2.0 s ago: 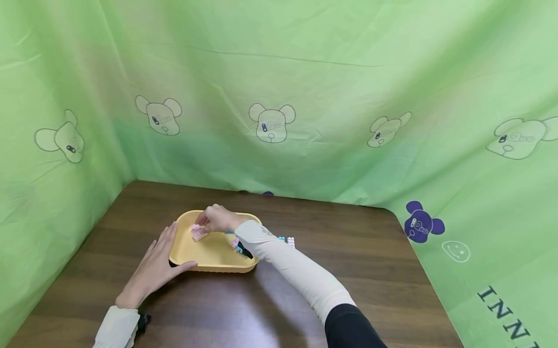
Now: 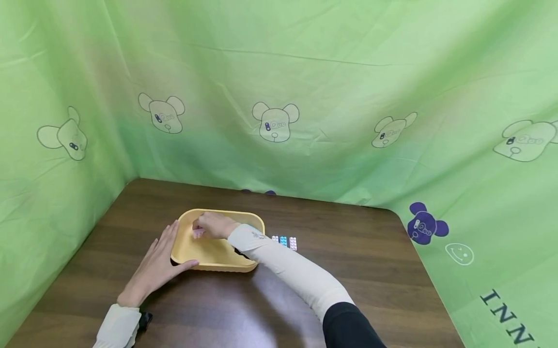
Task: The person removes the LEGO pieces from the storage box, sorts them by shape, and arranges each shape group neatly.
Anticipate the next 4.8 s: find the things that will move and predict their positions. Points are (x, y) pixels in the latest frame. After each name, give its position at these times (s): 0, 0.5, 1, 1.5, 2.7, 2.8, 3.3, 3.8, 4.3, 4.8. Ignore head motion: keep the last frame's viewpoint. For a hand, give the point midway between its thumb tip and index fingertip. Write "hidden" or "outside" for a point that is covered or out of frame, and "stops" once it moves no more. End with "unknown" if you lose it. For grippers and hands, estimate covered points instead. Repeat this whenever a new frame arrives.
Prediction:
pink rectangular LEGO brick: (197, 234) (209, 227) (216, 226) (229, 226) (262, 224) (266, 224) (288, 231) (302, 241) stops
right hand: (212, 234) (219, 228) (230, 228) (240, 228) (273, 227) (276, 227) (300, 234) (314, 244) stops

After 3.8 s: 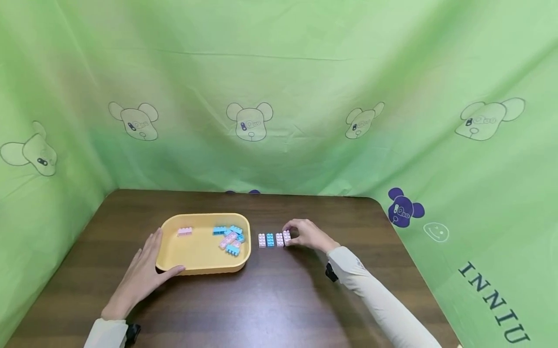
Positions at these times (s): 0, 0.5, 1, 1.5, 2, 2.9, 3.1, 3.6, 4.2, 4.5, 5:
right hand: (299, 238) (300, 241) (299, 238) (288, 221) (260, 215) (206, 218) (200, 222) (192, 228) (194, 230) (196, 232) (195, 236)

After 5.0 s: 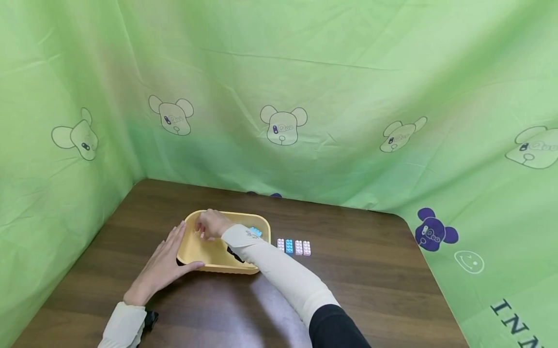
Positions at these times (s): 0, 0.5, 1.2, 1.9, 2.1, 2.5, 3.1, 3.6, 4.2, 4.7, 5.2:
pink rectangular LEGO brick: (203, 233) (205, 236) (206, 234) (222, 229) (226, 228) (246, 228) (270, 228) (293, 234) (311, 239) (317, 247) (316, 248)
right hand: (217, 234) (217, 238) (221, 235) (234, 231) (240, 230) (258, 229) (280, 231) (303, 236) (322, 243) (327, 251) (327, 252)

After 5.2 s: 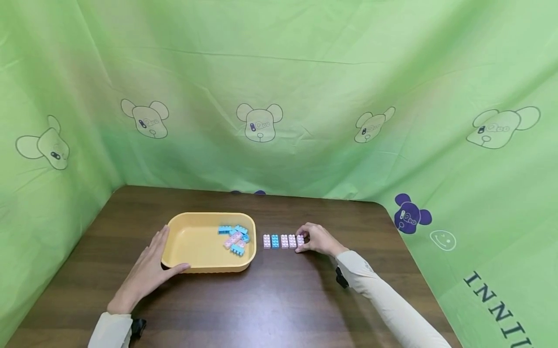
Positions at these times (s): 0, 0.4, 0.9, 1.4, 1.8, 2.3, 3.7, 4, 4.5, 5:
right hand: (311, 244) (312, 239) (298, 221) (264, 217) (245, 221) (233, 231) (237, 235) (233, 238) stops

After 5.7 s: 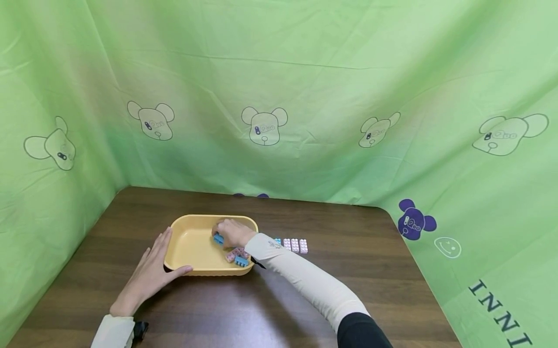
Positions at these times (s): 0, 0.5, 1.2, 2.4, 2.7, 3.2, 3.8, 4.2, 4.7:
blue rectangular LEGO brick: (219, 239) (221, 235) (237, 228) (296, 234) (308, 238) (315, 244) stops
right hand: (233, 240) (233, 238) (247, 232) (305, 237) (318, 243) (325, 249) (324, 249) (324, 240) (309, 226)

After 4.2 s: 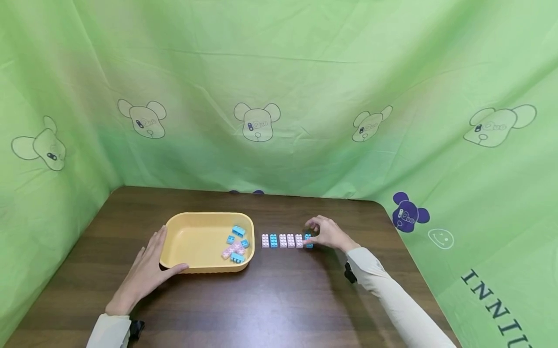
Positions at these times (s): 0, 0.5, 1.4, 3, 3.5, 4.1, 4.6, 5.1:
right hand: (319, 235) (304, 221) (257, 224) (252, 235) (252, 235) (252, 234) (246, 234) (251, 231)

